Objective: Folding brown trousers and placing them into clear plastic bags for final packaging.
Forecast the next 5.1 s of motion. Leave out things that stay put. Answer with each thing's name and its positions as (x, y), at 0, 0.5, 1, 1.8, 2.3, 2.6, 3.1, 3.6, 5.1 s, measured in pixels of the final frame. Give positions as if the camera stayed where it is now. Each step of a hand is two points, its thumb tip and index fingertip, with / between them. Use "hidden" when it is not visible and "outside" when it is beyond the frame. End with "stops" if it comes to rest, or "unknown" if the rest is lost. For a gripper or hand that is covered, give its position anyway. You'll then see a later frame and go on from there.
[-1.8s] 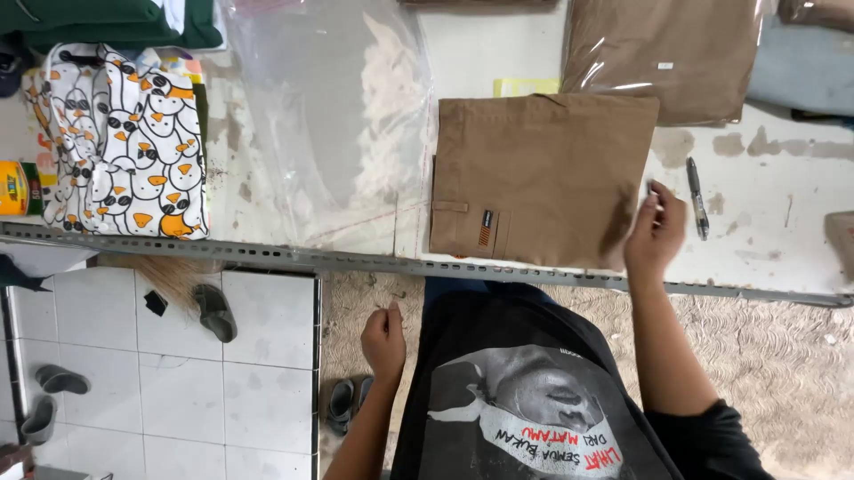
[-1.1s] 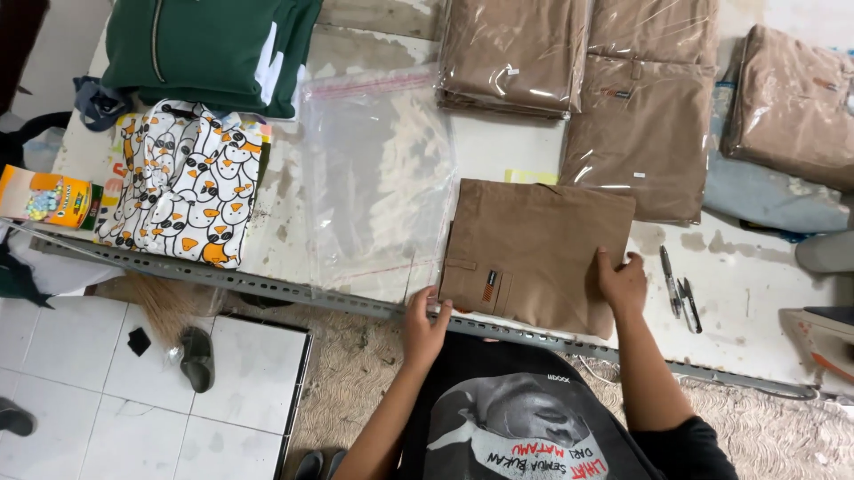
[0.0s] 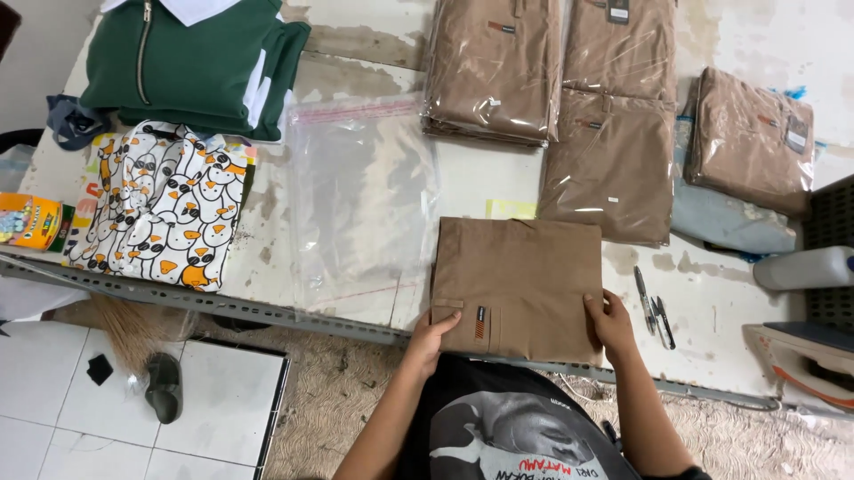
folded brown trousers: (518, 289) (536, 310) (510, 318) (566, 329) (541, 327) (540, 325) (537, 308) (540, 301) (546, 294)
clear plastic bag: (363, 207) (363, 207) (355, 198) (381, 214) (403, 231) (408, 231) (407, 230) (416, 221) (416, 220)
left hand: (468, 306)/(453, 299) (504, 366)/(506, 335) (406, 283)/(382, 253) (432, 267)/(416, 245) (459, 277)/(470, 249) (463, 304)/(484, 265) (457, 333)/(438, 300) (428, 296)/(431, 287) (448, 286)/(442, 284)
right hand: (584, 291)/(599, 290) (545, 279)/(523, 173) (504, 278)/(534, 269) (572, 288)/(583, 278) (485, 290)/(501, 279) (487, 275)/(505, 261) (516, 254)/(532, 249) (530, 240)/(548, 236) (473, 324)/(477, 314)

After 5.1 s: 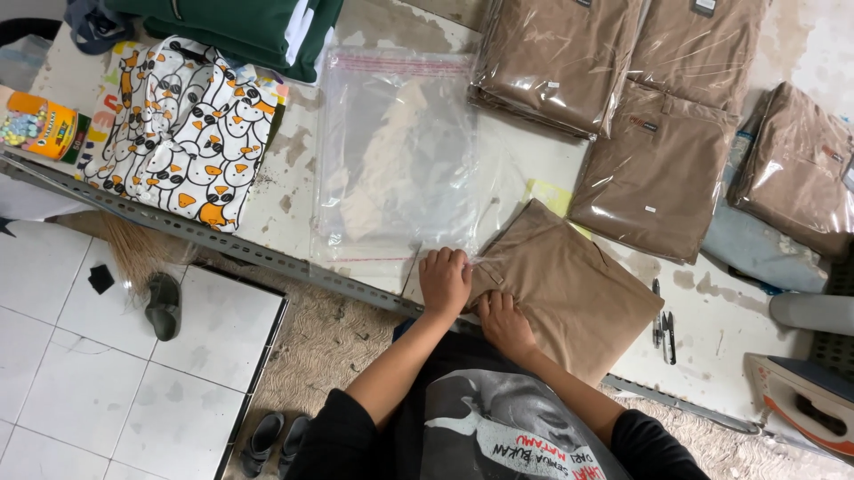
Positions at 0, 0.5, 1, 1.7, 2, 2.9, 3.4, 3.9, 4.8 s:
folded brown trousers: (563, 291) (566, 290) (563, 286) (555, 281) (555, 280) (524, 278) (491, 276) (470, 282) (463, 284)
clear plastic bag: (447, 193) (451, 194) (449, 192) (450, 193) (452, 194) (444, 181) (447, 162) (439, 172) (442, 190)
left hand: (468, 267)/(462, 265) (448, 284)/(459, 272) (483, 294)/(474, 271) (469, 296)/(473, 287) (473, 300)/(477, 295) (468, 262)/(450, 260) (442, 244)/(417, 244) (419, 253)/(398, 249) (425, 252)/(402, 236)
right hand: (485, 307)/(490, 298) (509, 316)/(501, 295) (500, 310)/(495, 287) (474, 307)/(474, 273) (492, 313)/(476, 284) (594, 273)/(602, 278) (557, 287)/(559, 299) (531, 288)/(552, 280) (503, 236)/(500, 235)

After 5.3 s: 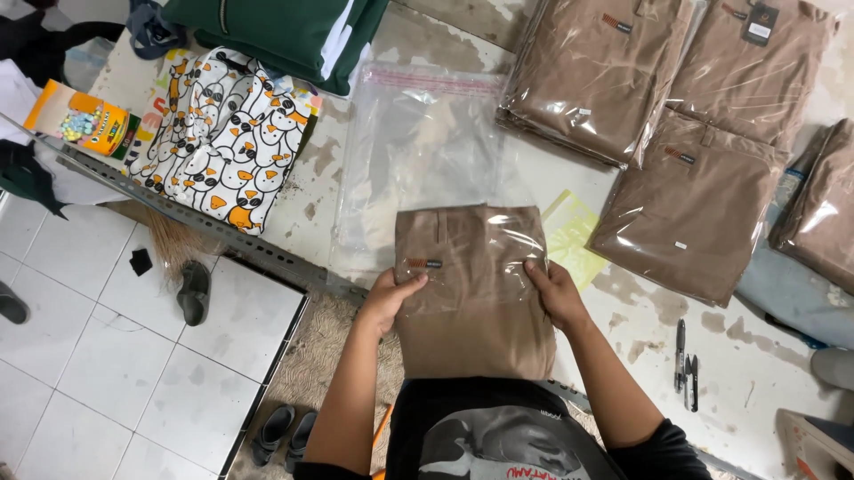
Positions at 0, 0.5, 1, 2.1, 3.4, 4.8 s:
folded brown trousers: (474, 293) (487, 314) (485, 293) (468, 267) (454, 256) (468, 247)
clear plastic bag: (464, 213) (467, 234) (474, 231) (460, 238) (451, 245) (468, 247)
left hand: (429, 274)/(421, 270) (435, 287)/(427, 290) (437, 296)/(418, 296) (482, 312)/(441, 309) (468, 319)/(464, 311) (472, 306)/(449, 313)
right hand: (523, 259)/(521, 269) (528, 267)/(539, 281) (554, 314)/(540, 321) (491, 357)/(494, 301) (512, 308)/(514, 307) (550, 306)/(574, 304)

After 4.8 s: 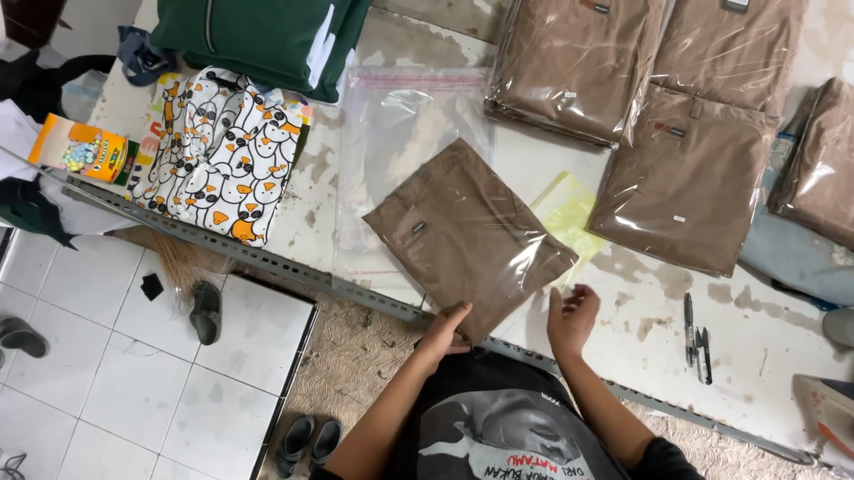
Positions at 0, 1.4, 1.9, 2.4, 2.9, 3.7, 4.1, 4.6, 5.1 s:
folded brown trousers: (467, 240) (481, 263) (480, 262) (475, 266) (476, 267) (481, 264) (487, 251) (477, 260) (480, 257)
clear plastic bag: (467, 240) (480, 264) (480, 263) (475, 266) (476, 267) (481, 265) (486, 252) (479, 260) (482, 258)
left hand: (476, 298)/(455, 308) (526, 213)/(527, 200) (401, 240)/(387, 218) (414, 294)/(420, 266) (430, 265)/(427, 241) (524, 218)/(528, 216) (560, 287)/(543, 266) (557, 312)/(548, 315) (566, 314)/(565, 321)
right hand: (555, 292)/(579, 288) (551, 335)/(549, 342) (532, 345)/(537, 346) (513, 345)/(517, 330) (582, 300)/(564, 285) (534, 294)/(522, 265) (545, 279)/(526, 258) (538, 282)/(516, 253) (530, 271)/(515, 232)

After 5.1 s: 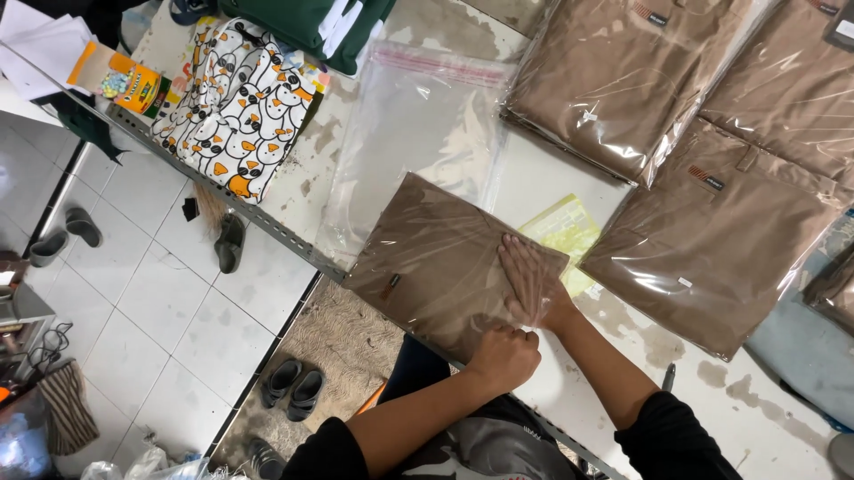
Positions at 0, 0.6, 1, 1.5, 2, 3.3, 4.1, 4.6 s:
folded brown trousers: (451, 267) (452, 263) (449, 264) (459, 271) (449, 281) (452, 325) (465, 271) (474, 243)
clear plastic bag: (454, 268) (455, 264) (452, 265) (461, 273) (452, 283) (450, 330) (463, 278) (473, 247)
left hand: (525, 348)/(521, 354) (523, 339)/(516, 349) (535, 358)/(518, 350) (422, 321)/(387, 289) (438, 346)/(409, 315) (400, 272)/(411, 277) (414, 243)/(409, 217) (402, 319)/(419, 309)
right hand: (504, 293)/(498, 248) (500, 301)/(520, 252) (496, 305)/(509, 255) (566, 333)/(579, 308) (497, 345)/(492, 310) (511, 294)/(499, 297) (519, 270)/(556, 254) (494, 349)/(512, 320)

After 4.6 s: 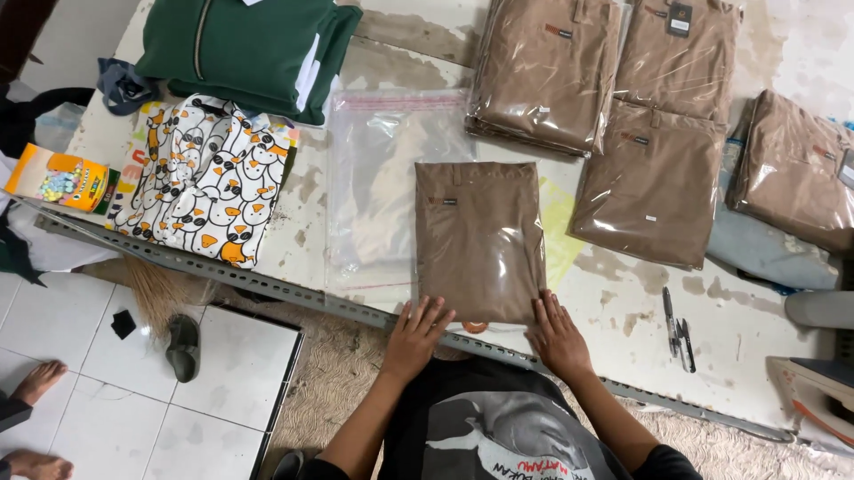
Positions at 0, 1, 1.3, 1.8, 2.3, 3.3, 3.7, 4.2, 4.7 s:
left hand: (438, 332)/(456, 312) (418, 322)/(415, 295) (419, 330)/(414, 305) (403, 339)/(401, 326) (447, 321)/(439, 319) (457, 321)/(430, 281) (446, 326)/(434, 308) (449, 316)/(436, 306) (446, 314)/(445, 317)
right hand: (526, 333)/(535, 298) (546, 314)/(549, 315) (556, 325)/(555, 302) (556, 327)/(557, 308) (486, 342)/(492, 299) (543, 335)/(544, 329) (483, 313)/(483, 305) (482, 301)/(482, 302) (483, 327)/(482, 300)

